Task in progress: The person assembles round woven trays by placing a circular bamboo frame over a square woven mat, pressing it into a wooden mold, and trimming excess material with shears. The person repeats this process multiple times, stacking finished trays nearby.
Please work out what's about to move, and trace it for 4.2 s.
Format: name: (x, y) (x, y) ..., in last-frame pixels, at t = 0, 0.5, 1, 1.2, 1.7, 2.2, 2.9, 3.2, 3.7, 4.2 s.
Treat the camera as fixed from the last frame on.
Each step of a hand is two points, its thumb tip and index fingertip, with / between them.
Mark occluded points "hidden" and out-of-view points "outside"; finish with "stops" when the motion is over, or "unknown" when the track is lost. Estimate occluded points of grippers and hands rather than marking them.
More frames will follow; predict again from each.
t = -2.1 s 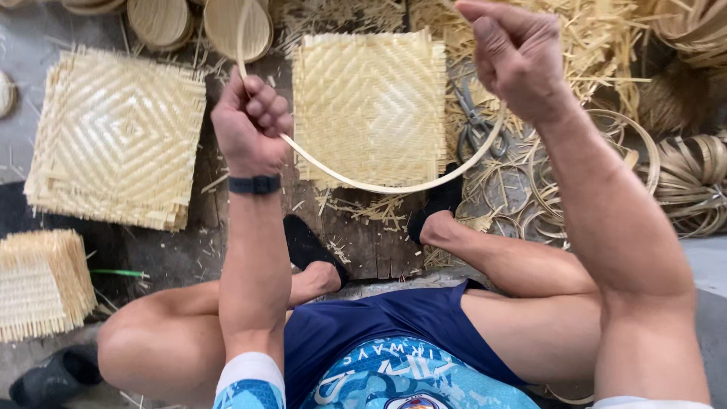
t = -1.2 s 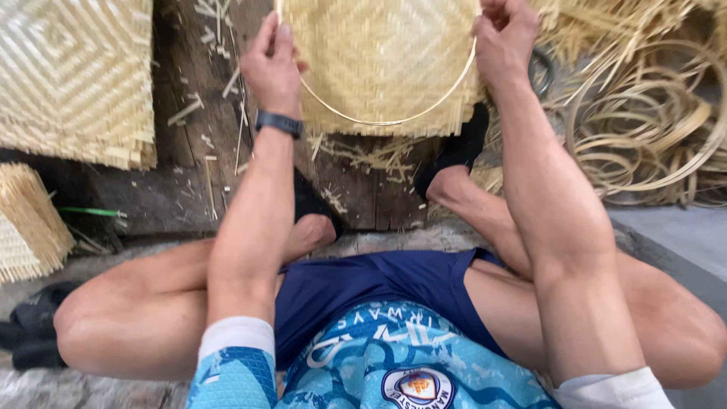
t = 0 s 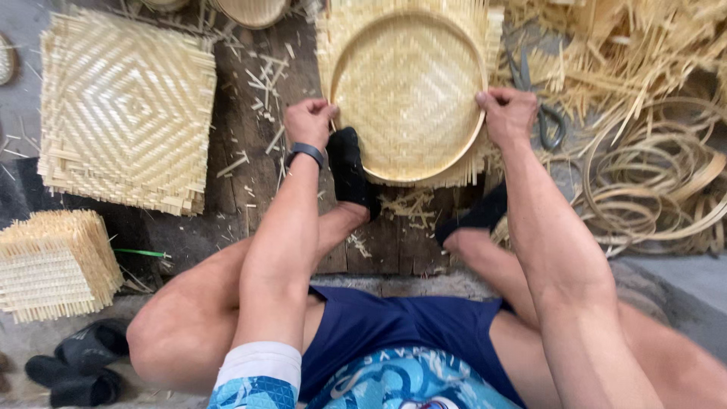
thin bamboo hoop: (407, 97) (404, 101) (424, 95) (425, 94) (417, 99) (417, 109) (414, 114) (412, 100) (416, 102) (401, 100)
woven bamboo mat: (409, 91) (409, 91) (425, 82) (424, 81) (415, 84) (414, 100) (412, 108) (411, 98) (416, 105) (398, 101)
left hand: (332, 105)/(326, 102) (334, 109)/(328, 107) (425, 12)/(425, 7) (421, 12)/(422, 5) (425, 9)/(427, 12) (420, 11)/(417, 22) (372, 30)/(364, 62) (341, 43)/(346, 74) (350, 84)/(331, 80) (318, 75)/(325, 87)
right hand: (477, 97)/(485, 92) (475, 100)/(482, 95) (377, 171)/(386, 125) (379, 174)/(386, 126) (427, 64)/(439, 35) (458, 14)/(462, 23) (474, 39)/(472, 62) (501, 54)/(506, 61) (670, 105)/(679, 105) (482, 84)/(474, 91)

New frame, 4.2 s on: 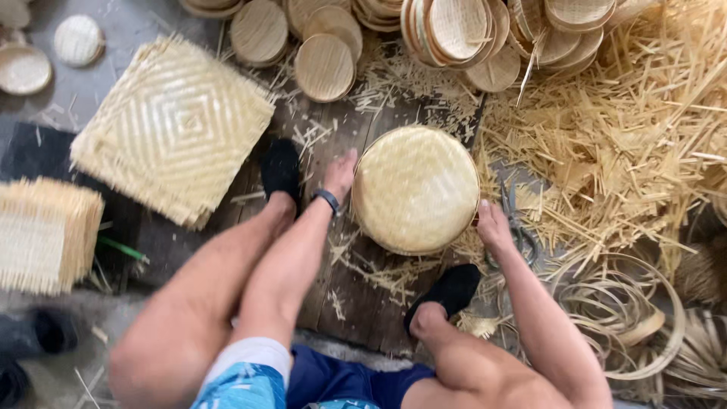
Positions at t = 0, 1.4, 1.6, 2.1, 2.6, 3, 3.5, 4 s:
thin bamboo hoop: (416, 190) (415, 204) (417, 206) (419, 201) (412, 198) stops
woven bamboo mat: (416, 190) (413, 207) (414, 209) (417, 201) (410, 199) stops
metal shears: (512, 227) (512, 227) (512, 227) (504, 243) (481, 219) stops
left hand: (354, 150)/(355, 161) (395, 210)/(384, 170) (415, 213)/(403, 174) (445, 232)/(426, 193) (455, 219)/(424, 185) (446, 232)/(426, 192) (427, 249)/(430, 203) (407, 255)/(426, 214)
right hand: (485, 197)/(477, 200) (425, 216)/(459, 188) (478, 218)/(492, 210) (491, 268)/(501, 261) (488, 236)/(498, 238) (488, 226)/(497, 225) stops

